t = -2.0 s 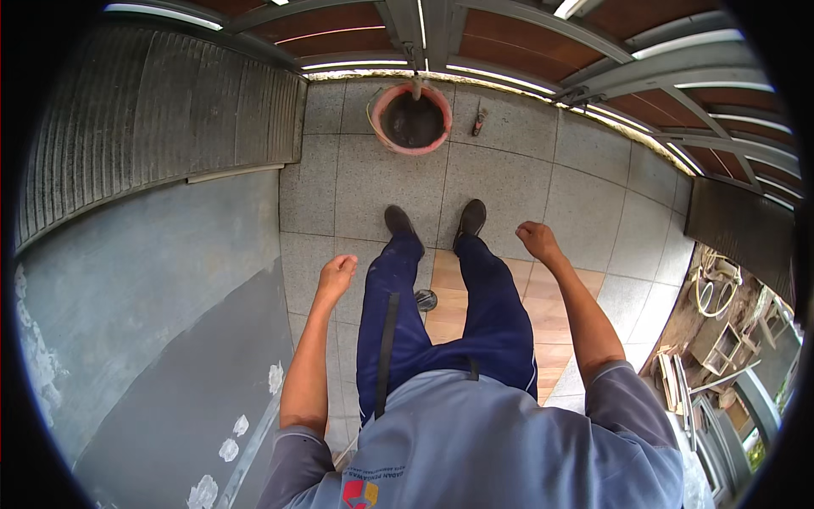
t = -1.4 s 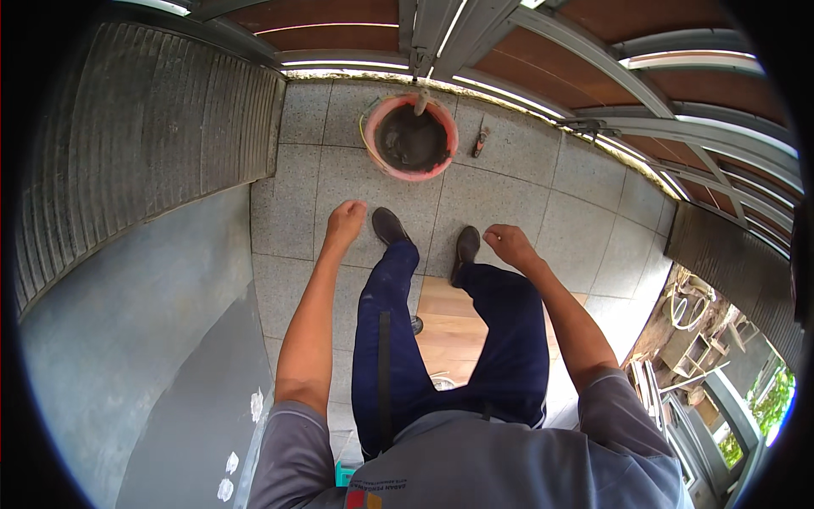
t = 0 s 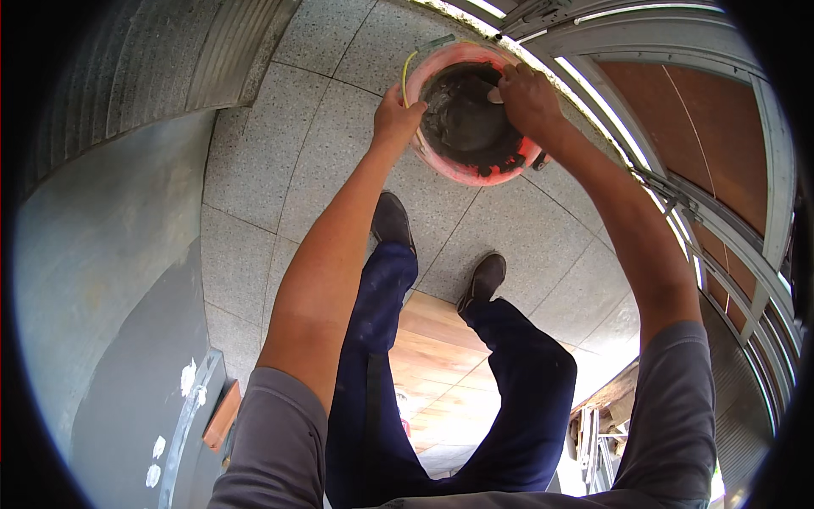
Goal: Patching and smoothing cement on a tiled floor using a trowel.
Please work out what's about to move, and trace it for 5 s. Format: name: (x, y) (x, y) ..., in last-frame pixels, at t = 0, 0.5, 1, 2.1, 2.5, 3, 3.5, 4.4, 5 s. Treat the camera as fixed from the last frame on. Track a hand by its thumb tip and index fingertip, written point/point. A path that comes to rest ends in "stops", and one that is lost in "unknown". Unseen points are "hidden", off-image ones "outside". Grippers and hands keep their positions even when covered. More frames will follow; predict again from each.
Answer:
pink bucket of cement: (473, 113) (475, 117) (473, 114) (493, 120) (449, 127) (333, 151) (326, 164) (287, 178) (270, 187)
wooden-handled trowel: (496, 95) (446, 90) (427, 91) (455, 99) (409, 133) (308, 176) (311, 193) (264, 182) (245, 186)
putty knife with black and orange handle: (542, 160) (542, 160) (542, 160) (574, 153) (574, 205) (520, 189) (482, 191) (312, 154) (295, 146)
left hand: (423, 102)/(399, 88) (428, 99)/(415, 87) (439, 95)/(405, 65) (437, 81)/(424, 82) (404, 118)/(378, 115) (290, 168)/(275, 174) (298, 186)/(286, 196) (251, 171)/(228, 169) (235, 179)/(212, 176)
right hand: (505, 93)/(511, 89) (463, 78)/(460, 69) (435, 86)/(439, 74) (548, 153)/(551, 165) (573, 214)/(576, 217) (518, 203)/(529, 196) (485, 207)/(495, 193) (325, 157)/(316, 146) (299, 141)/(307, 145)

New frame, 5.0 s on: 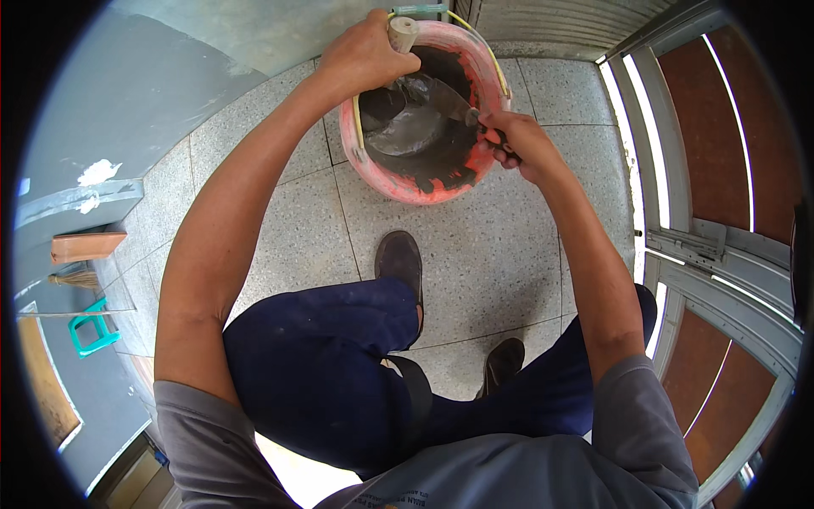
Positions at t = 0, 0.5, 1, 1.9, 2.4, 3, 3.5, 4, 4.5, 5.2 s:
pink bucket of cement: (424, 112) (425, 112) (425, 111) (427, 107) (421, 105) (420, 102) (411, 99) (411, 98) (414, 99) (430, 108)
wooden-handled trowel: (392, 79) (393, 82) (392, 81) (389, 73) (383, 70) (380, 67) (368, 70) (366, 67) (372, 66) (399, 70)
putty knife with black and orange handle: (471, 116) (452, 118) (439, 132) (458, 134) (477, 138) (460, 123) (544, 111) (564, 141) (549, 154) (485, 128)
left hand: (408, 60)/(385, 29) (411, 60)/(384, 29) (413, 52)/(392, 23) (410, 50)/(382, 18) (405, 45)/(375, 14) (400, 41)/(367, 14) (385, 39)/(357, 18) (386, 37)/(370, 26) (392, 37)/(373, 22) (427, 44)/(397, 19)
right hand: (485, 118)/(484, 130) (463, 131)/(463, 129) (448, 145)/(449, 141) (464, 141)/(459, 142) (486, 144)/(480, 153) (469, 134)/(466, 124) (551, 125)/(535, 123) (569, 162)/(573, 144) (543, 183)/(549, 163) (498, 133)/(497, 149)

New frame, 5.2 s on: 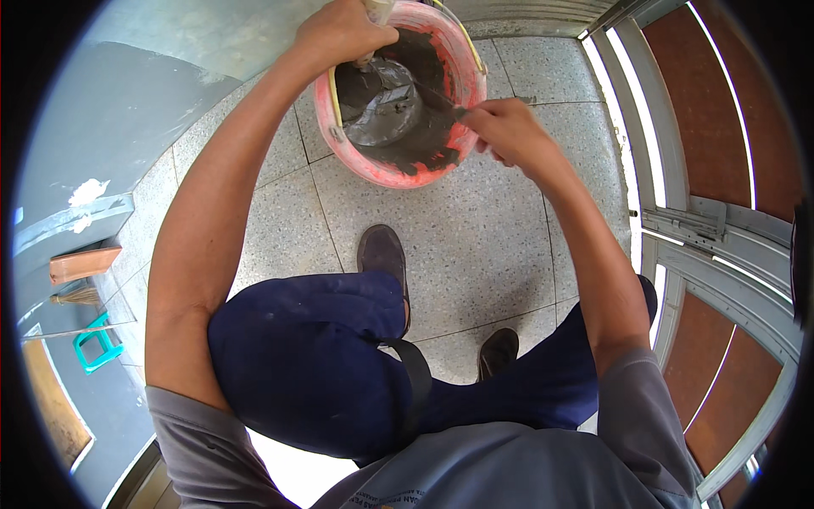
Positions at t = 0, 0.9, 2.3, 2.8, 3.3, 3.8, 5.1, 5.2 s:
wooden-handled trowel: (364, 60) (383, 61) (370, 54) (361, 54) (353, 55) (361, 51) (351, 55) (358, 54)
putty knife with black and orange handle: (454, 111) (456, 118) (491, 129) (542, 120) (528, 126) (543, 122) (518, 131) (536, 117)
left hand: (390, 30)/(360, 8) (407, 30)/(391, 11) (386, 26)/(359, 7) unknown
right hand: (473, 116)/(475, 133) (468, 111)/(470, 125) (512, 135)/(498, 135) (551, 137)/(549, 132) (530, 149)/(533, 128) (543, 140)/(545, 124) (525, 155)/(526, 141) (536, 135)/(538, 120)

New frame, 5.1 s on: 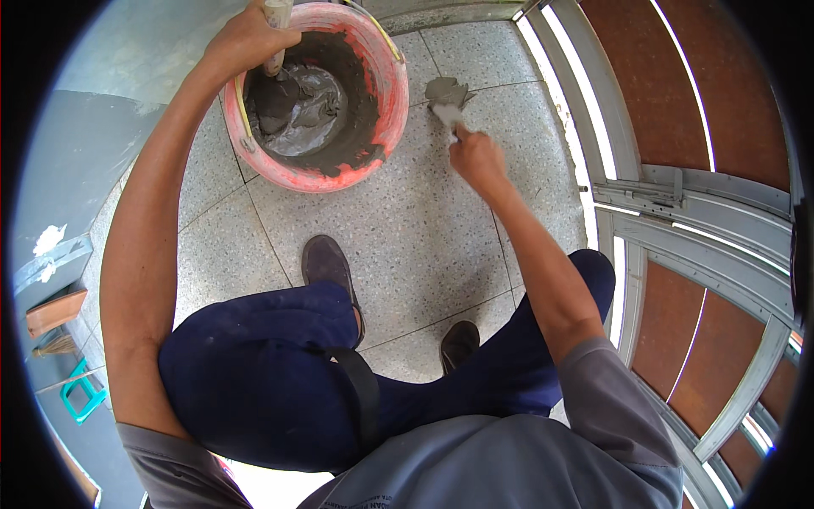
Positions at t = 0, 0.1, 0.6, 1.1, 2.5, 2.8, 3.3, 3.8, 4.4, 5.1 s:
putty knife with black and orange handle: (453, 121) (471, 105) (471, 115) (487, 116) (524, 104) (499, 109) (477, 94) (467, 108) (456, 118) (522, 97)
left hand: (292, 33)/(272, 10) (297, 29)/(278, 5) (302, 27)/(284, 3) (299, 25)/(278, 3) (304, 26)/(282, 7) (298, 33)/(279, 8) (310, 27)/(290, 2) (303, 21)/outside (288, 29)/(274, 5) (296, 28)/(276, 9)
right hand: (462, 145)/(463, 130) (471, 123)/(473, 107) (476, 130)/(476, 123) (484, 144)/(491, 124) (524, 121)/(523, 106) (504, 130)/(502, 117) (481, 108)/(481, 109) (466, 137)/(471, 114) (464, 134)/(461, 122) (519, 117)/(526, 95)

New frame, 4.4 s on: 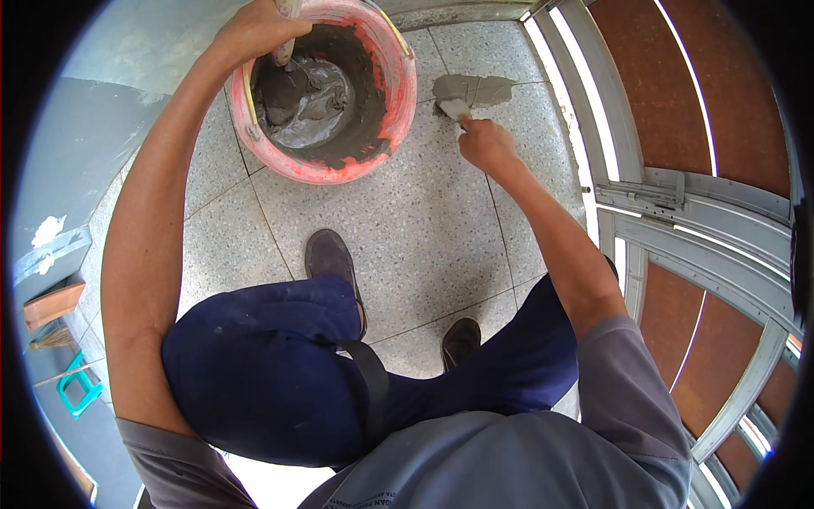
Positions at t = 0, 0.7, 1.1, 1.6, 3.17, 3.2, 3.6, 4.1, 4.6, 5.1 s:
pink bucket of cement: (323, 89) (326, 89) (329, 88) (323, 90) (326, 89) (327, 89) (320, 92) (336, 86) (327, 88) (339, 92)
wooden-handled trowel: (281, 59) (282, 58) (289, 55) (281, 59) (285, 57) (286, 58) (278, 60) (295, 50) (287, 55) (308, 55)
putty knife with black and orange handle: (460, 116) (525, 96) (522, 118) (509, 105) (546, 96) (545, 96) (539, 101) (547, 84) (543, 106) (393, 108)
left hand: (297, 21)/outside (304, 21)/(283, 2) (311, 19)/outside (306, 24)/(287, 5) (307, 23)/(289, 3) (307, 23)/(289, 2) (295, 25)/(283, 5) (320, 18)/outside (307, 19)/outside (335, 24)/(318, 29)
right hand: (468, 132)/(465, 119) (522, 116)/(529, 95) (523, 135)/(526, 123) (516, 111)/(517, 112) (539, 109)/(538, 101) (542, 110)/(542, 101) (540, 114)/(540, 108) (543, 98)/(544, 92) (543, 119)/(542, 109) (415, 114)/(406, 106)

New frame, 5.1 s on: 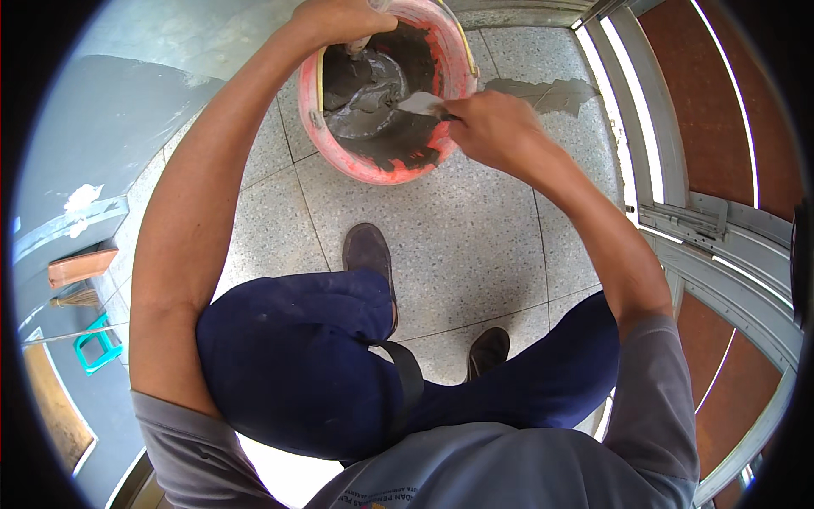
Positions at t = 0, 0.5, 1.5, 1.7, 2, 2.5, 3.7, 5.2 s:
pink bucket of cement: (385, 89) (382, 89) (387, 88) (384, 87) (381, 86) (379, 85) (372, 81) (363, 85)
wooden-handled trowel: (354, 50) (349, 52) (350, 47) (345, 46) (341, 45) (339, 46) (331, 42) (321, 51)
putty knife with black and orange handle: (439, 109) (392, 126) (603, 113) (599, 114) (595, 126) (597, 106) (596, 108) (535, 113)
left hand: (382, 21)/(364, 24) (384, 22)/(370, 10) (374, 21)/outside (367, 19)/outside (362, 17)/outside (360, 17)/outside (355, 11)/outside (336, 19)/(334, 8)
right hand: (461, 117)/(453, 108) (412, 132)/(418, 133) (601, 130)/(605, 121) (598, 129)/(604, 117) (598, 142)/(599, 133) (596, 119)/(598, 120) (600, 122)/(599, 123) (539, 128)/(541, 129)

